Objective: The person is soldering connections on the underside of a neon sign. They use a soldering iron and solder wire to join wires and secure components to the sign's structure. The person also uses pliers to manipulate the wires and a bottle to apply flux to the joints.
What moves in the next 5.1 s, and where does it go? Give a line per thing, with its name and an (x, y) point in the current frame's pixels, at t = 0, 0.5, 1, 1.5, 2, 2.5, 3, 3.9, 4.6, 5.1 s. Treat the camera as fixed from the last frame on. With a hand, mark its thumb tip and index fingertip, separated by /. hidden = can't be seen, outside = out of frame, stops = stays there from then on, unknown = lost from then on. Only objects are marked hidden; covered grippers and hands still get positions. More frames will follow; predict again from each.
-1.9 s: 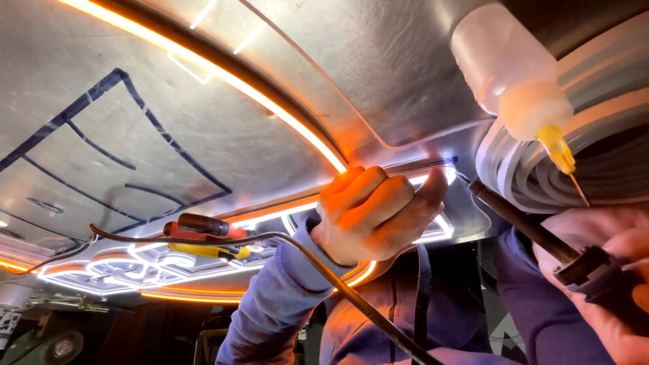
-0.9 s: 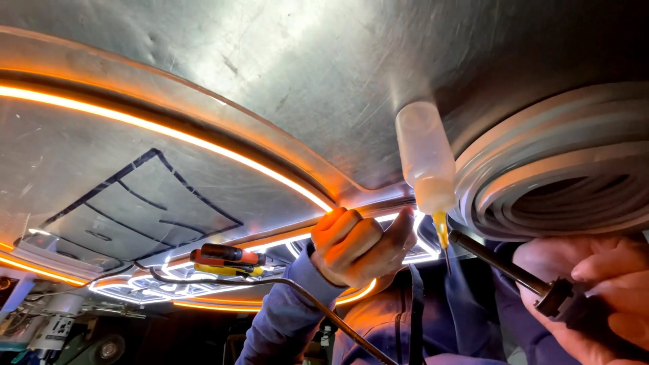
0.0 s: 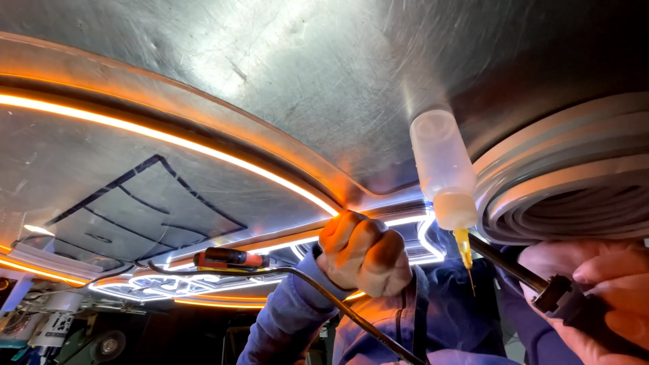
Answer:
left hand: (407, 255)/(396, 249) (400, 224)/(402, 227) (417, 229)/(422, 232) (420, 228)/(423, 233) (414, 228)/(418, 233) (414, 231)/(420, 234) (425, 229)/(432, 232) (421, 226)/(427, 226) (417, 216)/(420, 220) (420, 215)/(422, 218)
right hand: (585, 334)/(642, 359) (542, 299)/(562, 259) (594, 327)/(618, 313) (567, 315)/(598, 305) (534, 308)/(567, 277) (571, 269)/(567, 268) outside/(605, 331) (582, 323)/(599, 315) (593, 345)/(618, 334) (589, 335)/(602, 310)

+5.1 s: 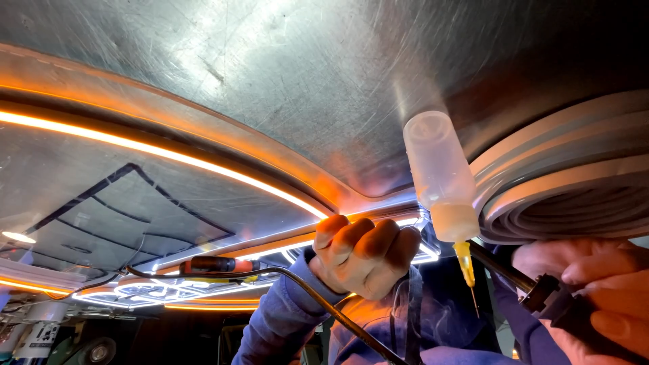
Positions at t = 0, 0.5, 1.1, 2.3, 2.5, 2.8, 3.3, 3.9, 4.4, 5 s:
soldering iron with blue and black handle: (552, 298) (566, 302) (577, 308) (528, 315) (529, 327) (521, 339) (505, 358) outside outside outside
small coil of solder wire: hidden hidden hidden (401, 201) (398, 201) (391, 203) hidden hidden (244, 275) (244, 275)
left hand: (412, 225)/(414, 230) (415, 226)/(417, 230) (407, 245)/(414, 244) (401, 342)/(389, 327) (398, 339)/(389, 330) (388, 346)/(380, 338) outside (245, 358)/(228, 357) (293, 339)/(278, 346) (296, 330)/(289, 333)
right hand: (578, 340)/(590, 314) (577, 280)/(548, 277) outside (628, 344)/(555, 300) (643, 363)/(561, 317) outside/(551, 326) outside/(537, 350) outside outside outside

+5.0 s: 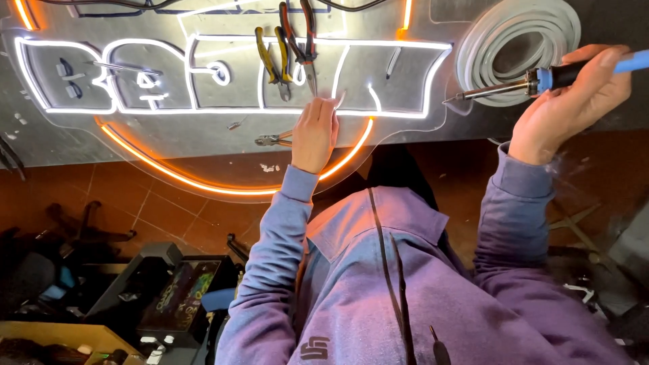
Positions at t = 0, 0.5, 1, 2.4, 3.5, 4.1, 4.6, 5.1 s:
soldering iron with blue and black handle: (542, 80) (521, 65) (511, 73) (482, 86) (469, 59) (476, 35) (459, 118) (468, 82)
short thin connecting wire: (340, 99) (393, 47) (398, 28) hidden hidden hidden hidden outside
left hand: (331, 116)/(335, 103) (379, 64)/(382, 46) (390, 34)/(391, 20) (390, 20)/(399, 5) (397, 3)/outside outside outside outside
right hand: (613, 68)/(598, 54) (566, 56)/(547, 61) (539, 68)/(525, 75) (501, 102)/(498, 71) (472, 83)/(493, 49) (493, 50)/(503, 28) (514, 117)/(516, 115) (498, 90)/(483, 90)

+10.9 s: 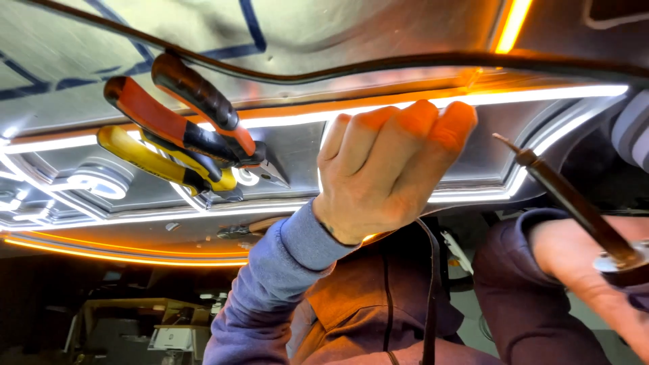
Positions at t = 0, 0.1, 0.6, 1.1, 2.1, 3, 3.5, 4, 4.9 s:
soldering iron with blue and black handle: hidden (610, 264) (645, 262) outside (627, 230) (624, 225) (561, 224) (578, 235) (596, 230)
left hand: (449, 128)/(473, 112) (453, 130)/(474, 109) (470, 136)/(516, 123) (487, 142)/(560, 118) (492, 127)/(545, 115) (496, 115)/(537, 109) (493, 115)/(536, 105) (463, 136)/(534, 111) (461, 113)/(508, 110)

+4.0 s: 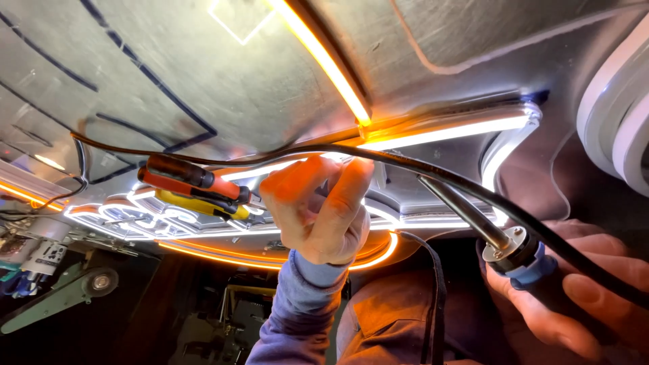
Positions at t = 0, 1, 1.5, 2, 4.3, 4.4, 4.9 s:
soldering iron with blue and black handle: (522, 260) (504, 255) (508, 242) (510, 232) (520, 253) (515, 251) (524, 260)
small coil of solder wire: (236, 231) (236, 231) (236, 231) hidden (371, 187) (369, 189) (369, 195)
left hand: (353, 176)/(372, 164) (341, 162)/(345, 166) (310, 295)/(315, 291) (227, 244)/(214, 241) (393, 195)/(381, 228) (392, 195)/(379, 228) (399, 201)/(383, 244)
right hand: (604, 306)/(578, 271) (544, 324)/(547, 265) unknown

